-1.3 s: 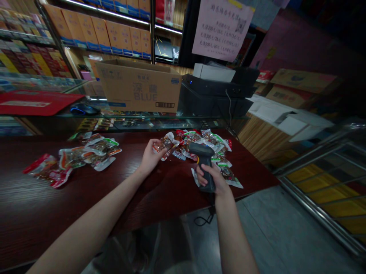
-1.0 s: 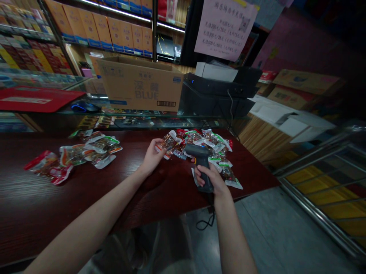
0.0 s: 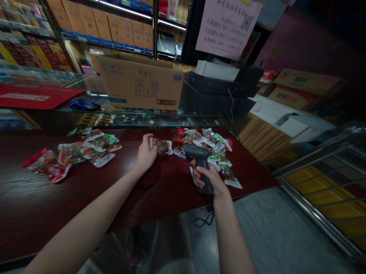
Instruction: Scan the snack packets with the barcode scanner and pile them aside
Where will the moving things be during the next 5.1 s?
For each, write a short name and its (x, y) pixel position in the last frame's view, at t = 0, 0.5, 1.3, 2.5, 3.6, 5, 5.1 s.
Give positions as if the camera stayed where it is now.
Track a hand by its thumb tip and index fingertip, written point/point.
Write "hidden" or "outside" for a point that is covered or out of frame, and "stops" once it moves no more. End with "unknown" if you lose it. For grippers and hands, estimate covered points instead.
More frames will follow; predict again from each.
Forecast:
black handheld barcode scanner: (201, 162) (215, 157) (215, 155) (200, 163) (211, 158) (201, 162) (201, 162)
clear packet of brown snack: (162, 146) (131, 142) (116, 142) (116, 142) hidden hidden hidden
small clear snack packet with white ends: (180, 151) (180, 151) (181, 151) (167, 158) (120, 150) (132, 153) (132, 153)
small red snack packet: (180, 135) (180, 135) (180, 135) (180, 135) (180, 135) (173, 144) (174, 144)
left hand: (157, 146)/(155, 136) (151, 148)/(144, 143) (179, 154)/(177, 149) (171, 148)/(168, 144) (151, 144)/(137, 135) (170, 133)/(168, 137) (171, 133)/(169, 137)
right hand: (196, 167)/(193, 164) (212, 160)/(207, 156) (213, 158)/(209, 157) (196, 169)/(193, 166) (209, 160)/(210, 166) (200, 166)/(194, 162) (198, 166)/(193, 163)

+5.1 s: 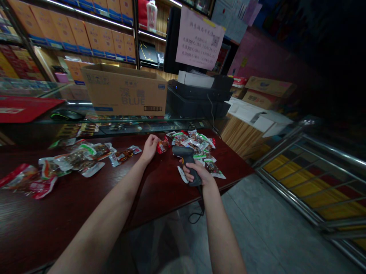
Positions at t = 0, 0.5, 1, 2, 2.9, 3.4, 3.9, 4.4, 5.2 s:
black handheld barcode scanner: (188, 160) (189, 159) (199, 155) (202, 153) (191, 158) (192, 157) (192, 158) (205, 152) (194, 157)
small red snack packet: (163, 145) (164, 145) (149, 147) (106, 155) stops
green-and-white snack packet: hidden hidden (183, 148) (183, 139) (171, 143) (157, 146) (116, 146) (127, 144) (127, 144)
red-edged packet of brown snack: hidden hidden hidden hidden (184, 137) (184, 137) (184, 137) (183, 140) (167, 147)
left hand: (159, 137)/(158, 140) (160, 138)/(159, 141) (132, 137)/(128, 126) (183, 141)/(179, 135) (169, 152)/(170, 140) (155, 151)/(155, 143) (149, 150)/(136, 143) (184, 148)/(176, 140) (165, 156)/(164, 147)
right hand: (186, 164)/(182, 161) (186, 164)/(184, 162) (196, 157)/(195, 158) (200, 154)/(196, 155) (187, 162)/(185, 160) (189, 161)/(189, 163) (189, 160)/(188, 160) (203, 153)/(199, 152) (193, 159)/(190, 160)

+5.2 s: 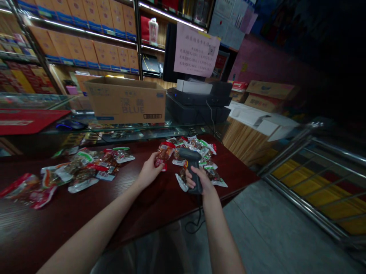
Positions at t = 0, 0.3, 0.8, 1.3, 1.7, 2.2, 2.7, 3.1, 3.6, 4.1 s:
black handheld barcode scanner: (193, 164) (192, 165) (198, 162) (201, 162) (201, 161) (197, 162) (195, 163) (194, 163) (195, 164) (218, 161)
red-edged packet of brown snack: (164, 155) (169, 156) (150, 157) (120, 158) (125, 158) (125, 158) (125, 158) (125, 158) (125, 158) hidden
orange-and-white snack packet: hidden hidden (180, 156) (180, 156) (181, 155) (171, 146) (171, 150) (171, 151) (134, 156) (126, 158)
left hand: (164, 163)/(163, 154) (168, 166)/(167, 157) (146, 159)/(144, 150) (149, 164)/(137, 155) (181, 160)/(174, 158) (169, 153)/(163, 146) (172, 158)/(170, 149) (171, 158)/(171, 149) (151, 165)/(153, 155) (161, 160)/(156, 154)
right hand: (191, 167)/(188, 168) (188, 168)/(190, 171) (195, 165)/(192, 165) (197, 163)/(197, 166) (198, 162)/(195, 162) (194, 164)/(191, 164) (191, 166)/(187, 162) (189, 167)/(189, 168) (191, 166)/(188, 164) (212, 163)/(212, 162)

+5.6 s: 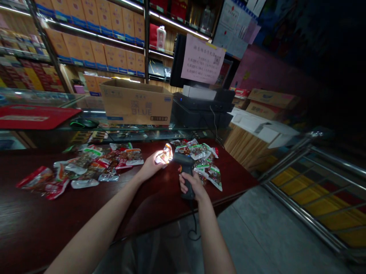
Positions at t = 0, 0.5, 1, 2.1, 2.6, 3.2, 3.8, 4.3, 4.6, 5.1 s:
black handheld barcode scanner: (186, 170) (188, 170) (190, 170) (210, 163) (208, 163) (185, 162) (186, 165) (184, 169) (183, 169) (187, 168)
clear packet of orange-brown snack: (164, 155) (146, 154) (131, 156) (133, 157) (133, 157) (133, 157) (133, 157) (133, 157) (133, 157) hidden
white-edged packet of reddish-brown snack: hidden hidden (181, 149) (182, 151) (171, 155) (161, 154) (158, 153) (159, 153) (159, 153) (138, 148)
left hand: (164, 163)/(165, 153) (146, 156)/(142, 143) (152, 161)/(143, 153) (182, 157)/(181, 154) (167, 152)/(173, 157) (163, 158)/(162, 147) (159, 154)/(160, 147) (161, 154)/(161, 145) (159, 153)/(159, 146) (149, 156)/(155, 145)
right hand: (182, 173)/(181, 171) (184, 173)/(182, 169) (185, 172)/(184, 169) (206, 164)/(204, 165) (207, 165)/(204, 165) (188, 159)/(179, 162) (189, 162)/(180, 166) (185, 166)/(179, 171) (183, 167)/(179, 172) (188, 163)/(180, 168)

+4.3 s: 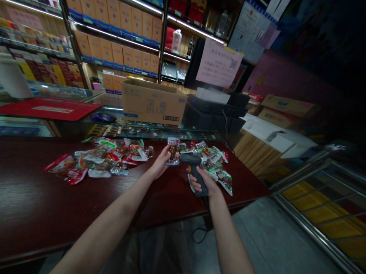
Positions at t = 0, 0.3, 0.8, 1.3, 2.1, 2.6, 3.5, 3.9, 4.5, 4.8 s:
black handheld barcode scanner: (195, 169) (194, 170) (198, 168) (205, 164) (204, 164) (198, 170) (198, 169) (202, 167) (204, 168) (209, 166)
white-edged packet of reddish-brown snack: (173, 151) (172, 151) (153, 145) (150, 151) (153, 154) (153, 154) (153, 154) (153, 154) (153, 154) hidden
clear snack packet with green stripe: hidden hidden (184, 147) (184, 147) (180, 145) (174, 155) (171, 156) (136, 148) (140, 150) (135, 149)
left hand: (173, 153)/(173, 144) (171, 151)/(171, 145) (161, 153)/(167, 144) (158, 155)/(161, 147) (181, 152)/(181, 151) (177, 167)/(177, 159) (170, 166)/(172, 163) (146, 153)/(144, 142) (164, 164)/(160, 157) (162, 162)/(154, 155)
right hand: (196, 167)/(189, 171) (194, 167)/(189, 172) (199, 164)/(190, 168) (209, 160)/(200, 163) (206, 160)/(197, 162) (198, 169)/(191, 170) (195, 172)/(191, 169) (199, 170)/(195, 167) (202, 169)/(197, 166) (208, 168)/(204, 167)

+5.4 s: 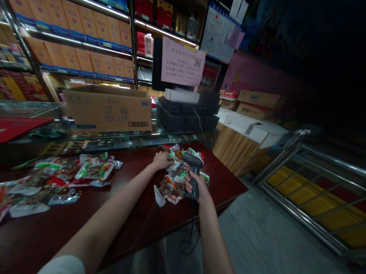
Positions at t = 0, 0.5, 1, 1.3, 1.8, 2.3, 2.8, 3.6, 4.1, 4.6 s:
black handheld barcode scanner: (193, 170) (182, 175) (154, 181) (153, 182) (168, 169) (187, 163) (190, 162) (188, 163) (170, 173) (162, 178)
green-topped snack packet: (174, 155) (154, 160) (131, 165) (133, 167) (114, 168) (103, 167) (114, 171) stops
red-and-clear snack packet: hidden hidden (166, 153) (166, 153) (166, 153) (166, 153) (172, 151) (165, 151) (137, 160) (135, 162)
left hand: (174, 164)/(169, 154) (154, 160)/(150, 157) (134, 166)/(132, 165) (136, 165)/(135, 164) (117, 164)/(114, 151) (132, 169)/(131, 162) (179, 155)/(171, 150) (164, 147)/(168, 148) (128, 156)/(139, 152) (128, 158)/(139, 155)
right hand: (189, 171)/(190, 172) (178, 177)/(176, 176) (146, 184)/(147, 182) (146, 187)/(148, 183) (165, 170)/(163, 167) (185, 164)/(183, 164) (190, 162)/(186, 161) (187, 162)/(183, 162) (168, 175)/(164, 173) (157, 184)/(159, 181)

